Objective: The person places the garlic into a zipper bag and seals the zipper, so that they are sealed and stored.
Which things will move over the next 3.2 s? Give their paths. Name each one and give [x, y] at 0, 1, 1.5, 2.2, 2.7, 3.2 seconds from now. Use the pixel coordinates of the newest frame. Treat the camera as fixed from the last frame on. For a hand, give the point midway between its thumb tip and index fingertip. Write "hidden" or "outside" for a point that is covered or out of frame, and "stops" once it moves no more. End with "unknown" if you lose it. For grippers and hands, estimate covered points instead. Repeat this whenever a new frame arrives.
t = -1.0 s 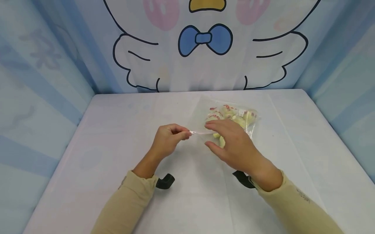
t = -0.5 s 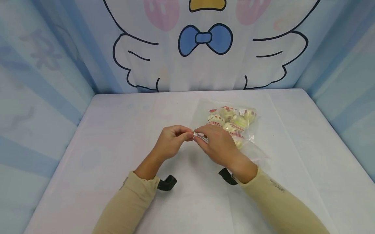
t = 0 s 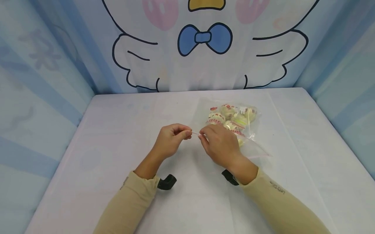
clear zipper bag of garlic: [230, 124] [228, 122] [226, 121] [223, 121] stops
left hand: [192, 132] [187, 131] [184, 130] [181, 127] stops
right hand: [202, 135] [223, 140] [233, 144] [245, 146] [256, 148] [259, 153]

